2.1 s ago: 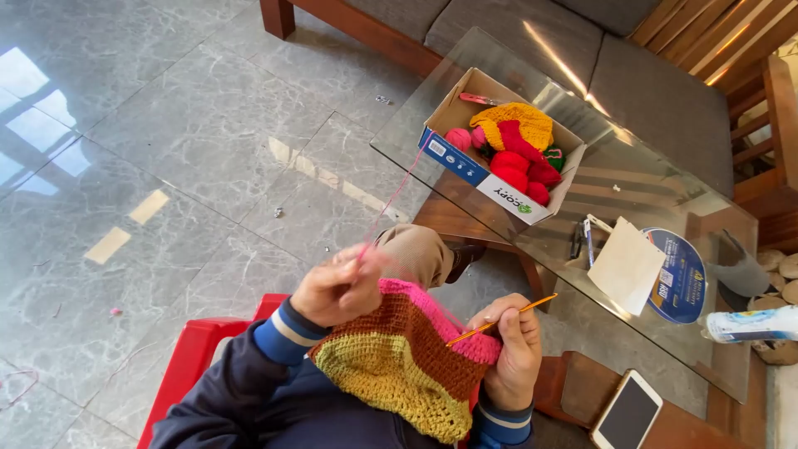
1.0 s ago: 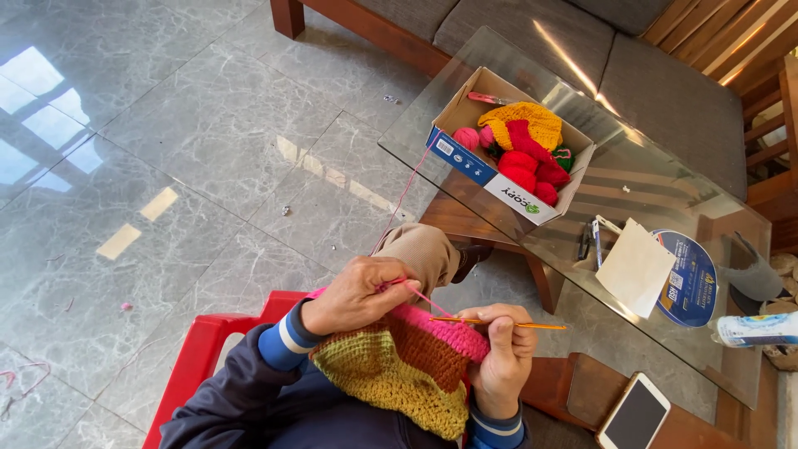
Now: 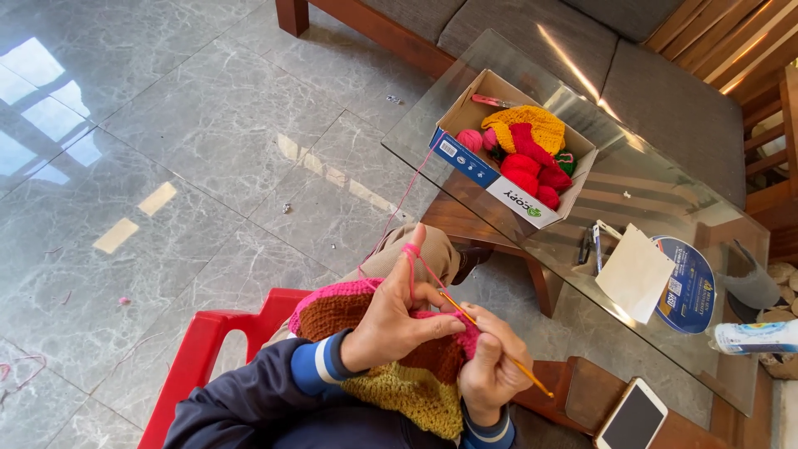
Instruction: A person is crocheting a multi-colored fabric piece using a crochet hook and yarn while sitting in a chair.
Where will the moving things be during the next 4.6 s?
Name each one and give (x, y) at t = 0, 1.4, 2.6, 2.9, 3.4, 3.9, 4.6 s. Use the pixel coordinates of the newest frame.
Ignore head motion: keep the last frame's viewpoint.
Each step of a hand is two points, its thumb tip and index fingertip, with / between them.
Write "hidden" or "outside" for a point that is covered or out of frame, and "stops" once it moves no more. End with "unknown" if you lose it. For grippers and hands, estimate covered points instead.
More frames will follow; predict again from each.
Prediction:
orange crochet hook: (496, 345) (484, 367) (491, 315) (497, 323) (450, 339) (490, 322) (478, 324)
pink yarn strand: (410, 252) (413, 255) (406, 268) (403, 271) (401, 269) (401, 272) (388, 270)
left hand: (461, 324)/(418, 228) (423, 317)/(443, 246) (427, 321)/(436, 259) (425, 319)/(437, 269) (424, 316)/(434, 271) (428, 320)/(424, 302) (387, 272)/(411, 287)
right hand: (489, 336)/(480, 322) (476, 363)/(472, 345) (501, 312)/(481, 307) (503, 320)/(484, 318) (439, 332)/(439, 320) (483, 318)/(471, 311) (486, 319)/(470, 320)

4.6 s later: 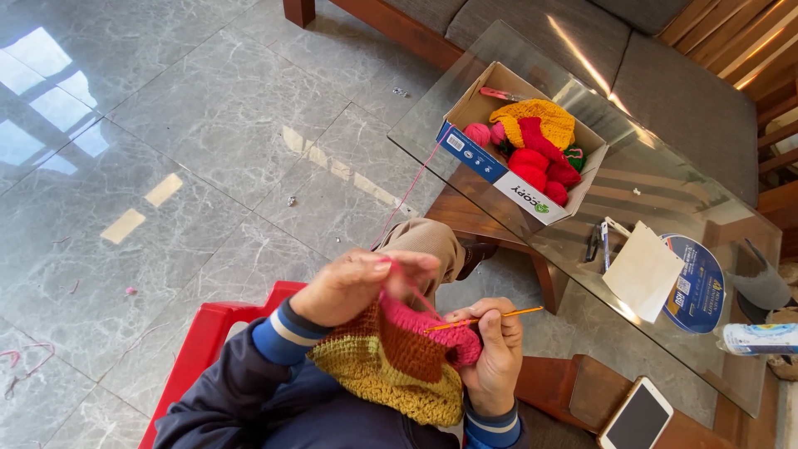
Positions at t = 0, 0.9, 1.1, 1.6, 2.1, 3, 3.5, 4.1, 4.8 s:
orange crochet hook: (484, 319) (494, 349) (502, 343) (460, 334) (499, 352) (500, 332) (467, 309) (466, 336) (493, 333)
pink yarn strand: (394, 264) (404, 244) (404, 249) (417, 259) (414, 264) (410, 269) (408, 257) (402, 249) (398, 257)
left hand: (392, 266)/(417, 281) (428, 313)/(424, 228) (427, 308)/(434, 245) (442, 321)/(436, 244) (425, 318)/(447, 259) (420, 312)/(439, 284) (436, 308)/(436, 245) (426, 317)/(418, 233) (422, 308)/(428, 256)
right hand: (492, 314)/(475, 315) (487, 344)/(482, 327) (500, 337)/(489, 327) (449, 334)/(452, 318) (494, 346)/(484, 331) (500, 327)/(486, 324) (460, 307)/(451, 301) (457, 326)/(459, 312) (486, 325)/(478, 319)

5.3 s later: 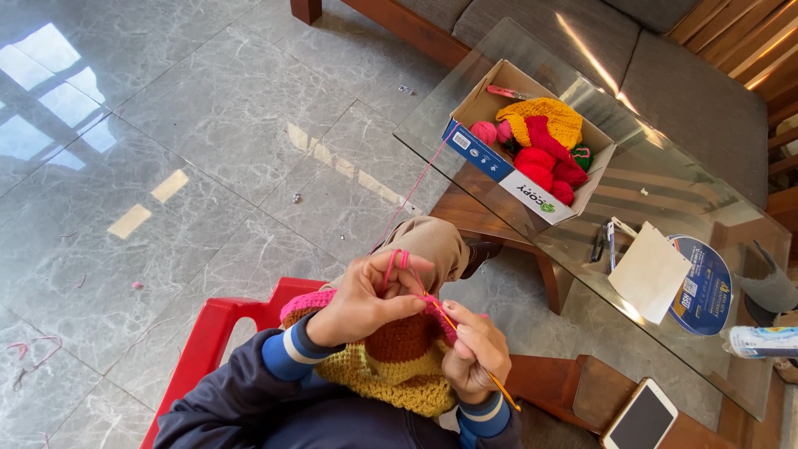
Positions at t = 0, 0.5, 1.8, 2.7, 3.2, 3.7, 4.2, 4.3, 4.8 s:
orange crochet hook: (471, 349) (475, 308) (466, 332) (459, 332) (494, 358) (496, 357) (491, 358) (495, 356) (500, 322)
pink yarn strand: (400, 259) (417, 274) (414, 251) (420, 262) (415, 266) (417, 268) (418, 263) stops
left hand: (426, 302)/(431, 269) (443, 315)/(451, 282) (438, 323)/(430, 233) (441, 324)/(442, 250) (418, 324)/(448, 276) (420, 319)/(445, 283) (432, 317)/(450, 267) (427, 318)/(448, 271) (440, 316)/(448, 262)
right hand: (464, 347)/(464, 332) (479, 304)/(464, 303) (461, 328)/(455, 319) (454, 334)/(451, 323) (491, 353)/(481, 341) (493, 355)/(485, 342) (483, 354)/(478, 338) (486, 350)/(485, 337) (504, 318)/(488, 314)

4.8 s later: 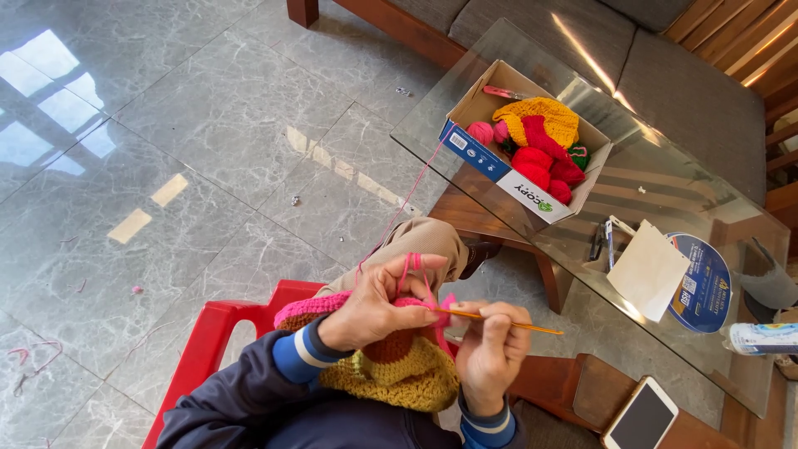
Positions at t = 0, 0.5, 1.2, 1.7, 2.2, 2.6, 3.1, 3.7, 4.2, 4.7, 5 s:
orange crochet hook: (497, 322) (497, 315) (494, 323) (471, 336) (496, 313) (470, 350) (477, 347) (491, 309) (488, 326) (462, 325) (486, 339)
yellow, brown and pink crocheted piece: (384, 353) (398, 353) (401, 356) (396, 360) (393, 355) (393, 358) (386, 352) (397, 355) (399, 356) (399, 361) (389, 354)
pink yarn strand: (413, 262) (380, 270) (382, 269) (415, 260) (407, 259) (397, 254) (393, 255) (400, 271) (380, 270) (407, 253) (409, 244)
left hand: (437, 316)/(445, 262) (398, 280)/(377, 308) (377, 285)/(382, 311) (440, 329)/(433, 245) (425, 316)/(430, 253) (425, 296)/(417, 244) (417, 296)/(418, 253) (429, 301)/(436, 305) (372, 282)/(414, 278) (445, 310)/(412, 230) (430, 309)/(422, 228)
right hand: (501, 317)/(485, 314) (505, 311)/(488, 313) (503, 319)/(487, 318) (471, 327)/(462, 319) (510, 309)/(491, 310) (454, 336)/(458, 321) (467, 344)/(467, 327) (502, 306)/(486, 304) (504, 317)/(483, 322) (452, 313)/(455, 302) (477, 329)/(472, 319)

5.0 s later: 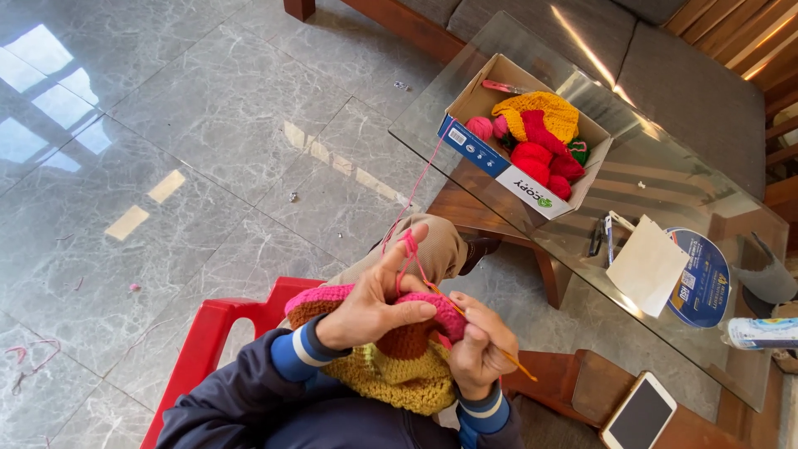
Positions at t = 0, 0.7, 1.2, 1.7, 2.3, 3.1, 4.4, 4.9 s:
orange crochet hook: (486, 337) (457, 324) (480, 340) (493, 347) (486, 351) (493, 353) (479, 302) (492, 310)
pink yarn strand: (409, 242) (417, 256) (411, 254) (417, 267) (416, 268) (414, 268) (415, 254) (416, 255)
left hand: (430, 307)/(421, 226) (444, 310)/(435, 242) (429, 304)/(439, 250) (420, 323)/(447, 268) (414, 318)/(442, 278) (420, 317)/(442, 271) (439, 313)/(436, 241) (431, 320)/(440, 245)
right hand: (477, 327)/(472, 317) (450, 319)/(454, 308) (479, 339)/(477, 323) (487, 342)/(479, 329) (481, 349)/(476, 335) (489, 349)/(482, 335) (491, 300)/(474, 297) (501, 313)/(483, 306)

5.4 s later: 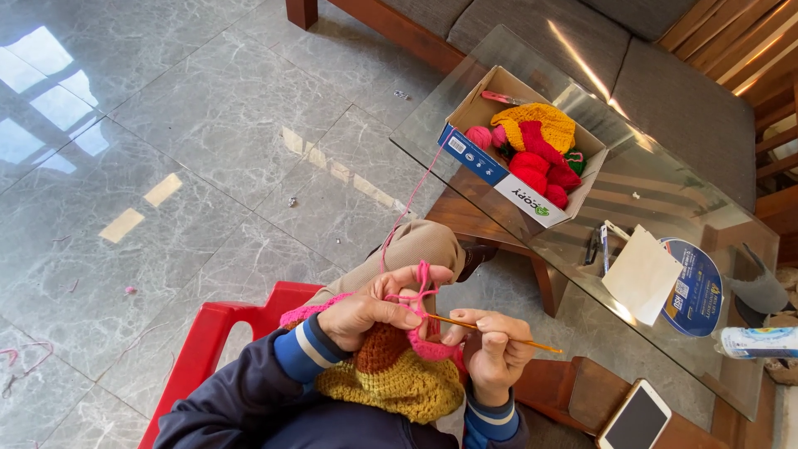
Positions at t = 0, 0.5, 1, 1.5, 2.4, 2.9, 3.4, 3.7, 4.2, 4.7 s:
orange crochet hook: (494, 333) (471, 299) (427, 246) (405, 77) (459, 314) (456, 365) (516, 446) (544, 417) (601, 360) (542, 387)
yellow, brown and pink crocheted piece: (387, 358) (389, 350) (382, 315) (375, 209) (393, 275) (398, 287) (438, 348) (431, 338) stops
pink yarn strand: (423, 272) (404, 244) (394, 220) (340, 98) (368, 220) (357, 224) (387, 255) (393, 242) (408, 234) (433, 189)
left hand: (420, 325)/(450, 274) (438, 306)/(416, 225) (384, 251)/(381, 259) (263, 121)/(242, 120) (421, 311)/(404, 323) (320, 307)/(318, 310) (236, 234)/(238, 235) (393, 378)/(451, 324) (307, 271)/(306, 274) (431, 195)/(431, 195)
right hand: (496, 336)/(485, 326) (478, 295)/(464, 295) (408, 308)/(410, 288) (577, 222)/(578, 194) (438, 311)/(431, 309) (430, 365)/(425, 353) (537, 446)/(519, 435) (518, 421)/(511, 400) (572, 360)/(560, 354) (520, 391)/(509, 383)

